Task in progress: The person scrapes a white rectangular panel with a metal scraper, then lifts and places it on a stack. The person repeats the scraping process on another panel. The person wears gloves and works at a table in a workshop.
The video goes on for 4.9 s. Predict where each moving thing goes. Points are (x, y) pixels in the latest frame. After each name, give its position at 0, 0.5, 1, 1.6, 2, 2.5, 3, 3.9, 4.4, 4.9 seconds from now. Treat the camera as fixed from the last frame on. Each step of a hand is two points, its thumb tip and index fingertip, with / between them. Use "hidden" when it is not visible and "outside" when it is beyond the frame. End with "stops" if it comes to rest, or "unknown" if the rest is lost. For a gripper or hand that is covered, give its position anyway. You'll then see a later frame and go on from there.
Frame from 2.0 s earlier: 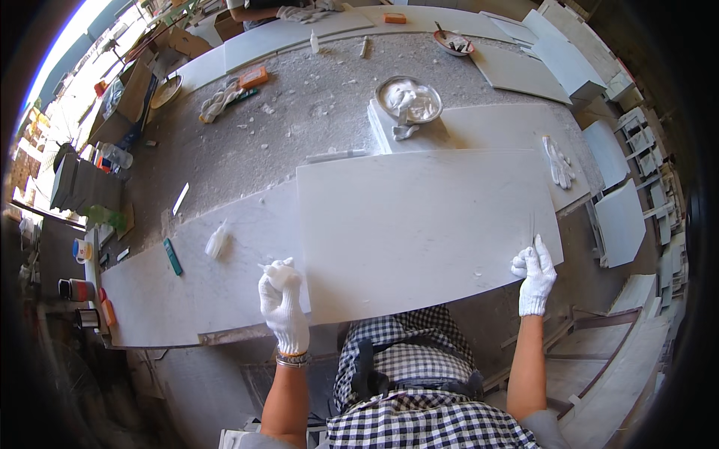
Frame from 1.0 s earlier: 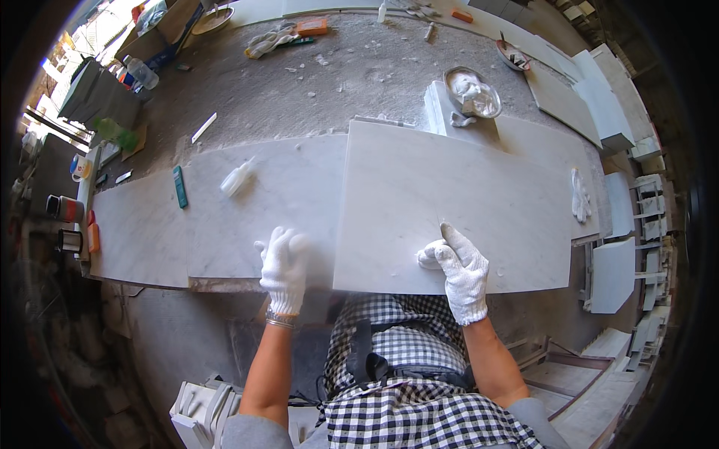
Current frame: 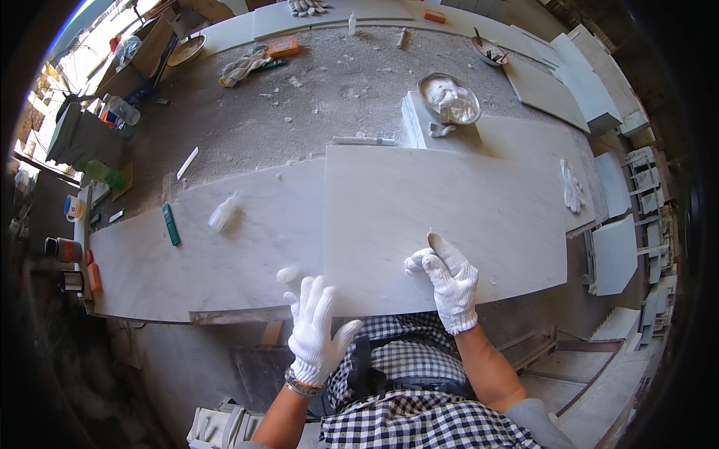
metal scraper blade: (431, 233) (412, 249) (398, 247) (439, 268) (510, 239) (506, 254) (528, 259) (450, 301) (526, 300) (528, 308)
left hand: (352, 322)/(328, 289) (367, 312)/(337, 265) (371, 310)/(341, 260) (364, 292)/(336, 242) (381, 291)/(355, 241) (429, 325)/(427, 270) (455, 293)/(450, 238) (456, 318)/(452, 318) (472, 328)/(478, 279) (472, 400)/(485, 375)
right hand: (424, 259)/(426, 234) (402, 279)/(406, 254) (394, 270)/(397, 246) (438, 293)/(443, 272) (504, 259)/(506, 245) (497, 266)/(503, 255) (518, 278)/(519, 265) (455, 334)/(475, 307) (519, 323)/(530, 307) (518, 328)/(529, 312)

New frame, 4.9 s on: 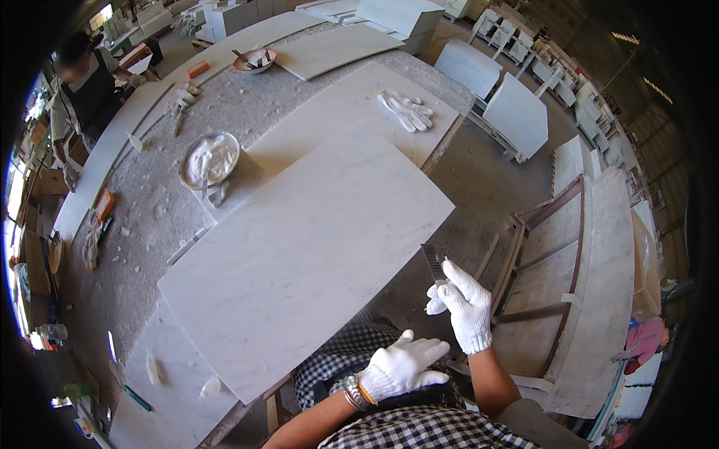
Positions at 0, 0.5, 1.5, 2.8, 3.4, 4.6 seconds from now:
metal scraper blade: (434, 263) (377, 312) (387, 298) (311, 354) (321, 346) (434, 168)
small translucent glue bottle: (210, 388) (210, 388) (210, 388) (210, 388) (204, 387) (187, 378)
left hand: (446, 379)/(445, 346) (390, 322)/(391, 322) (374, 403)/(356, 363) (164, 431)/(155, 412) (218, 386)/(200, 381) (258, 380)/(216, 368)
right hand: (438, 289)/(439, 264) (392, 336)/(389, 305) (395, 320)/(390, 288) (331, 369)/(321, 339) (339, 362)/(329, 333) (429, 187)/(435, 173)

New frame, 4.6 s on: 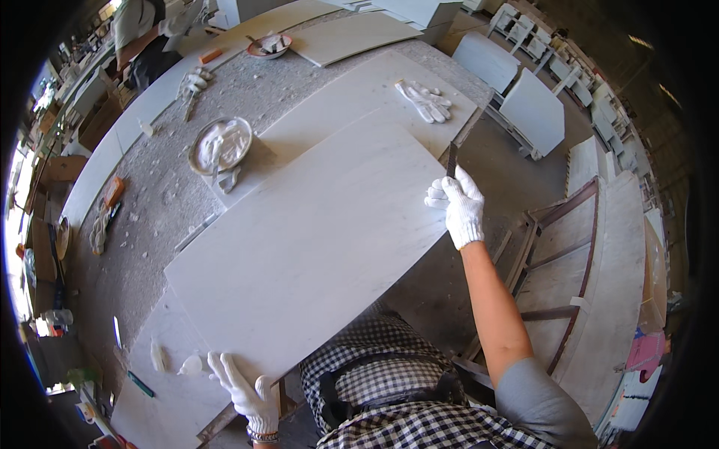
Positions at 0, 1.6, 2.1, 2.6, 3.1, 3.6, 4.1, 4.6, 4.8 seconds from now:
metal scraper blade: (452, 161) (296, 340) (291, 340) (291, 342) (281, 346) (379, 278) (410, 278) (421, 270) (413, 273)
left hand: (263, 370)/(221, 357) (276, 362)/(234, 339) (273, 360)/(234, 338) (273, 359)/(234, 339) (285, 365)/(231, 340) (404, 391)/(399, 357) (385, 373)/(355, 330) (400, 315)/(368, 269) (411, 367)/(417, 320)
right hand: (445, 180)/(452, 165) (315, 353)/(299, 333) (312, 350)/(295, 330) (305, 352)/(290, 331) (306, 353)/(291, 335) (386, 302)/(381, 275) (416, 295)/(413, 269) (425, 288)/(427, 263) (417, 289)/(420, 264)

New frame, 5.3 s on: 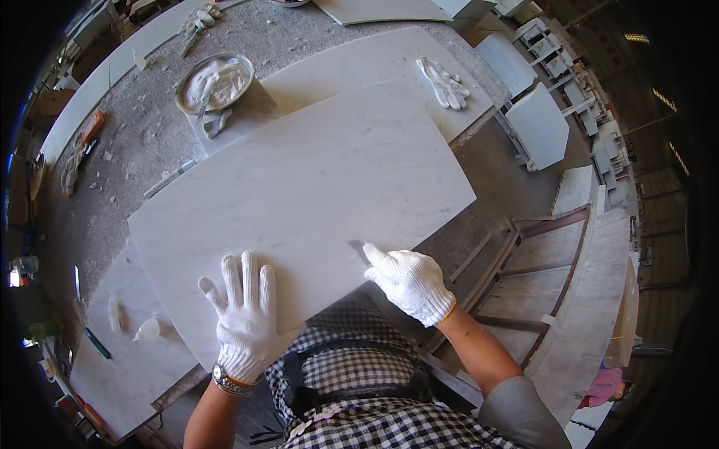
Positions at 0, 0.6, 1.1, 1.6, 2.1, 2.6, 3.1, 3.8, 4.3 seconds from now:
metal scraper blade: (359, 249) (354, 250) (377, 248) (444, 257) (398, 290) (397, 287) (355, 286) (357, 287) (359, 293)
left hand: (295, 331)/(261, 268) (295, 329)/(263, 268) (297, 325)/(260, 264) (424, 384)/(437, 343) (413, 297)/(420, 298) (354, 323)/(342, 292) (289, 369)/(240, 335) (308, 373)/(267, 332) (207, 204)/(170, 180)
right hand: (375, 274)/(375, 247) (375, 269)/(368, 246) (388, 268)/(384, 245) (440, 278)/(448, 253) (413, 307)/(415, 270) (410, 305)/(416, 262) (375, 306)/(369, 265) (369, 309)/(368, 270) (364, 315)/(369, 279)

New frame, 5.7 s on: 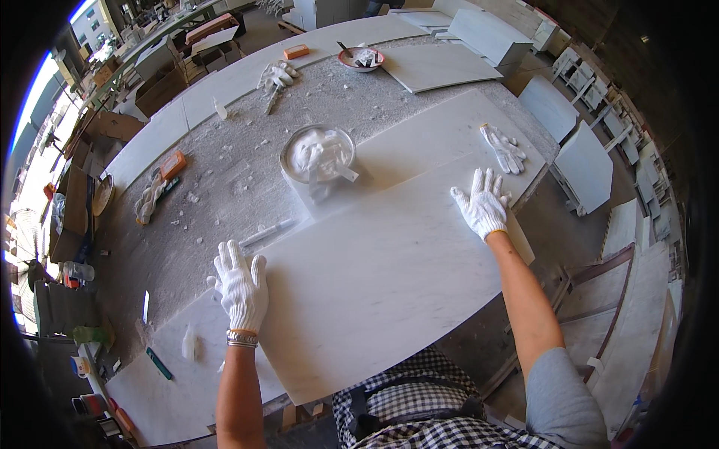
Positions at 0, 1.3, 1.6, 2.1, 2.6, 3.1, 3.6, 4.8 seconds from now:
left hand: (259, 259)/(229, 244) (245, 252)/(227, 238) (241, 252)/(221, 237) (262, 254)/(234, 234) (268, 234)/(240, 223) (268, 230)/(237, 218) (344, 342)/(332, 302) (287, 261)/(265, 234)
right hand: (446, 195)/(474, 172) (315, 328)/(316, 275) (325, 375)/(316, 327) (480, 244)/(512, 223) (441, 178)/(460, 157) (327, 333)/(314, 288) (448, 252)/(470, 222) (477, 216)/(501, 201)

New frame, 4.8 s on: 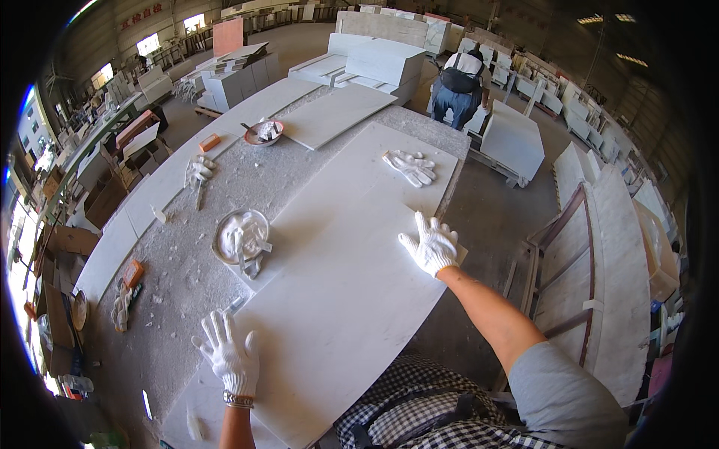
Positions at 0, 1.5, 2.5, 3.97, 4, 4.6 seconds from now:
white rectangular marble panel: (337, 309) (337, 309) (337, 309) (447, 253) (454, 247) (474, 185)
small orange sandpaper piece: (411, 210) (405, 198) (390, 205) hidden hidden (463, 108)
left hand: (248, 334)/(223, 316) (314, 252)/(296, 241) (343, 197)/(335, 197) (438, 171)/(442, 180) (444, 162)/(449, 174) (471, 111)/(475, 124)
right hand: (402, 237)/(421, 215) (372, 230)/(382, 229) (369, 245)/(372, 240) (566, 262)/(555, 266) (567, 256)/(556, 261) (559, 188)/(551, 192)

